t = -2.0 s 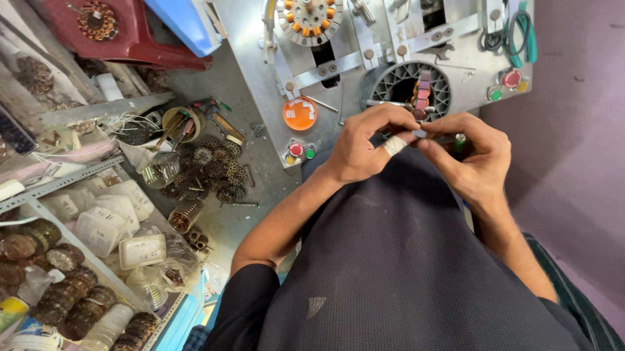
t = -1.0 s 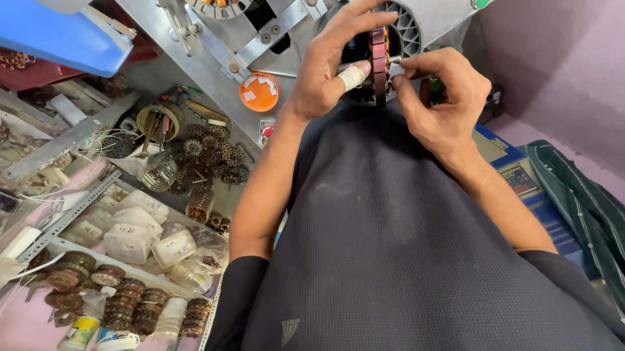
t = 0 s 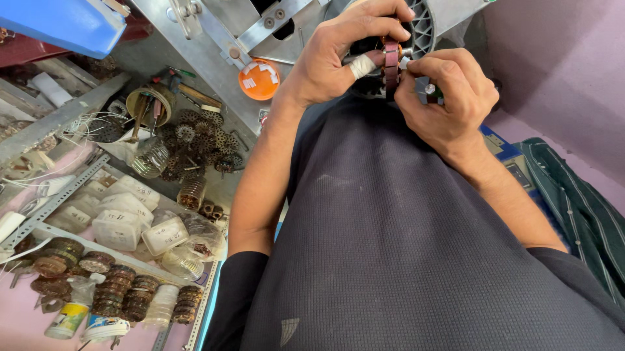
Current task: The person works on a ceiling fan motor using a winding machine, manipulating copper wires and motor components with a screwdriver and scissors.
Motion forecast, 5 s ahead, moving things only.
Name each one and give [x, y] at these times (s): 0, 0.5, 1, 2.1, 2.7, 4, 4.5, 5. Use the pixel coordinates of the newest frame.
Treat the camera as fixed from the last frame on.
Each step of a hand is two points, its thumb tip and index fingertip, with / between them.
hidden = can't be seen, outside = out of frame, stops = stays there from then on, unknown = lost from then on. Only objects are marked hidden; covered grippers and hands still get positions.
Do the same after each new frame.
green-handled screwdriver: [431, 91] [430, 84] [439, 60] [450, 34] [474, 51] [421, 70] [457, 41] [442, 41]
left hand: [386, 58]/[400, 33] [387, 61]/[400, 38] [387, 62]/[402, 40] [389, 59]/[414, 1] [405, 94]/[407, 17] [368, 57]/[397, 23] [372, 53]/[396, 25] [378, 56]/[399, 26]
right hand: [409, 67]/[415, 63] [409, 67]/[412, 62] [414, 65]/[417, 56] [424, 46]/[438, 16] [459, 50]/[521, 29] [415, 63]/[429, 64] [433, 42]/[476, 30] [421, 47]/[449, 39]

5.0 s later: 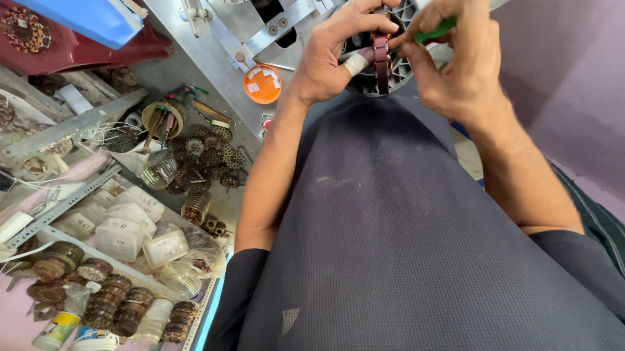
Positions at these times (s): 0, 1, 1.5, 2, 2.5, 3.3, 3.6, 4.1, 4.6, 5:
pink-rimmed copper-wound stator with shaft: [382, 55] [378, 35] [378, 35] [378, 35] [378, 35] [381, 59] [381, 59] [382, 59] [389, 56] [396, 48]
green-handled screwdriver: [428, 34] [488, 26] [496, 45] [422, 78] [425, 81] [429, 84] [428, 75] [426, 59] [437, 42] [445, 28]
small white insulation paper piece: hidden hidden hidden [377, 72] [384, 65] [393, 55] [389, 55] hidden hidden hidden
left hand: [372, 58]/[389, 26] [254, 89]/[246, 81] [262, 78]/[255, 68] [365, 76]/[367, 65] [373, 80]/[376, 71] [369, 62]/[385, 29] [373, 60]/[386, 29] [375, 50]/[390, 26] [383, 55]/[384, 34] [386, 51]/[389, 18]
right hand: [409, 42]/[433, 30] [471, 41]/[499, 4] [494, 23]/[501, 1] [384, 74]/[389, 67] [394, 77]/[399, 72] [401, 61]/[404, 56] [397, 60]/[396, 58] [401, 56]/[401, 55] [390, 49]/[400, 40] [410, 45]/[426, 11]

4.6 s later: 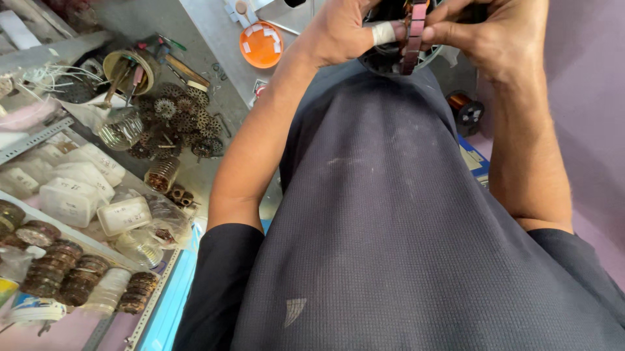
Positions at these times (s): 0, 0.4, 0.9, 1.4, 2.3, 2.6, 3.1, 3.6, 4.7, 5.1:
pink-rimmed copper-wound stator with shaft: [414, 35] [418, 28] [415, 24] [408, 31] [421, 25] [419, 25] [424, 20] [408, 15] [409, 5] [409, 5]
green-handled screwdriver: [471, 27] [481, 13] [507, 24] [446, 57] [473, 31] [487, 21] outside [514, 8] outside outside
left hand: [404, 33]/[409, 9] [411, 28]/outside [418, 74]/outside [388, 32]/outside [390, 29]/outside [393, 27]/outside [407, 22]/outside [388, 0]/outside outside [260, 47]/[248, 40]
right hand: [421, 26]/[434, 17] [439, 26]/outside [507, 18]/outside [432, 49]/[473, 68] [448, 26]/[481, 23] [460, 23]/[513, 21] outside [476, 6]/[530, 6] outside outside

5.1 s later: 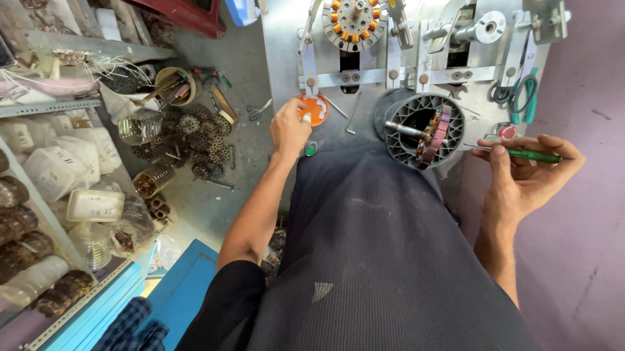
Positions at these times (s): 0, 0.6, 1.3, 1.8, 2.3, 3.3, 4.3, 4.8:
pink-rimmed copper-wound stator with shaft: [436, 135] [436, 135] [436, 135] [436, 135] [436, 135] [440, 144] stops
green-handled screwdriver: [513, 152] [516, 149] [443, 154] [466, 161] [452, 157] [458, 180] [464, 168] [470, 152]
small white insulation paper piece: hidden hidden hidden [431, 146] [430, 152] [441, 154] hidden hidden
left hand: [310, 113]/[303, 105] [298, 107]/[300, 103] [404, 148]/[409, 142] [423, 147]/[424, 138] [426, 153]/[428, 143] [419, 144]/[448, 124] [423, 144]/[448, 133] [425, 149]/[451, 131]
right hand: [499, 148]/[540, 144] [500, 146]/[540, 142] [420, 150]/[428, 140] [438, 149]/[444, 146] [438, 150]/[443, 144] [442, 157]/[451, 157] [445, 155]/[449, 152] [442, 154]/[453, 149]

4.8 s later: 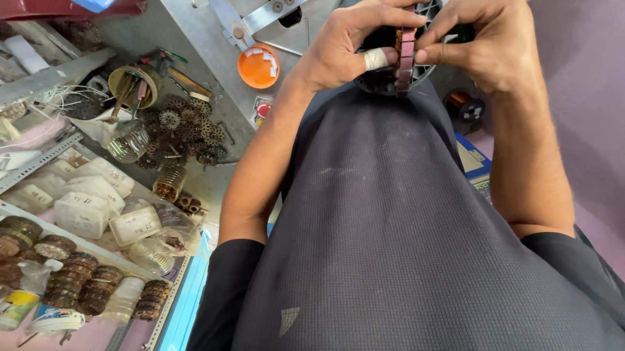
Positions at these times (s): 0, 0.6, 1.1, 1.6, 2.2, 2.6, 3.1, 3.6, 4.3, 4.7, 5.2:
pink-rimmed copper-wound stator with shaft: [405, 57] [411, 53] [401, 56] [403, 46] [403, 50] [403, 49] [407, 48] [413, 44] [405, 32] stops
green-handled screwdriver: [451, 39] [454, 31] [499, 30] [438, 78] [424, 80] [437, 39] [457, 23] [462, 9] [472, 57] [453, 51] [450, 13]
left hand: [394, 57]/[418, 21] [396, 53]/[426, 13] [404, 95]/outside [388, 63]/outside [383, 56]/[413, 16] [381, 54]/[414, 17] [389, 50]/[414, 16] [391, 53]/outside [366, 41]/[372, 5] [264, 62]/[257, 51] [266, 49]/[259, 38]
right hand: [416, 56]/[428, 44] [421, 45]/[440, 20] [505, 23]/[530, 2] [420, 67]/[469, 73] [414, 65]/[448, 90] [426, 42]/[451, 33] [431, 31]/outside [435, 26]/[474, 1] [456, 54]/[491, 58] [444, 39]/[441, 37] [436, 5]/outside

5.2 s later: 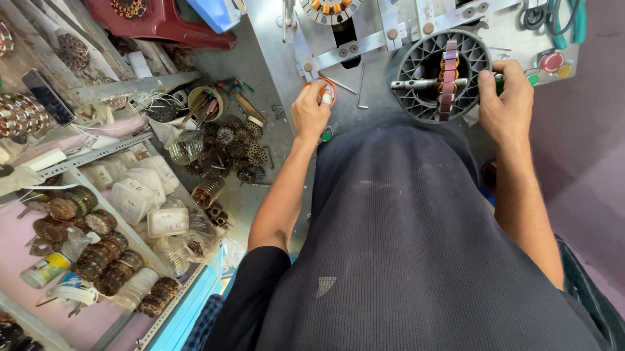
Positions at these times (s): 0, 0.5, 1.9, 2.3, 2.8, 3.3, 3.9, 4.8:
pink-rimmed copper-wound stator with shaft: [447, 80] [447, 80] [447, 80] [456, 84] [459, 91] [462, 90] [461, 90] [471, 93]
green-handled screwdriver: [499, 84] [507, 83] [477, 121] [495, 116] [493, 119] [488, 113] [503, 95] [520, 79]
left hand: [330, 88]/[326, 79] [325, 90]/[321, 86] [439, 112]/[442, 103] [430, 95]/[456, 53] [433, 97]/[465, 71] [448, 91]/[468, 75] [451, 92]/[471, 72] [457, 98]/[488, 62]
right hand: [486, 76]/[491, 72] [495, 71]/[497, 67] [458, 112]/[462, 104] [472, 101]/[482, 93] [471, 98]/[478, 92] [472, 98]/[477, 94] [473, 100]/[480, 89] [485, 93]/[499, 82]

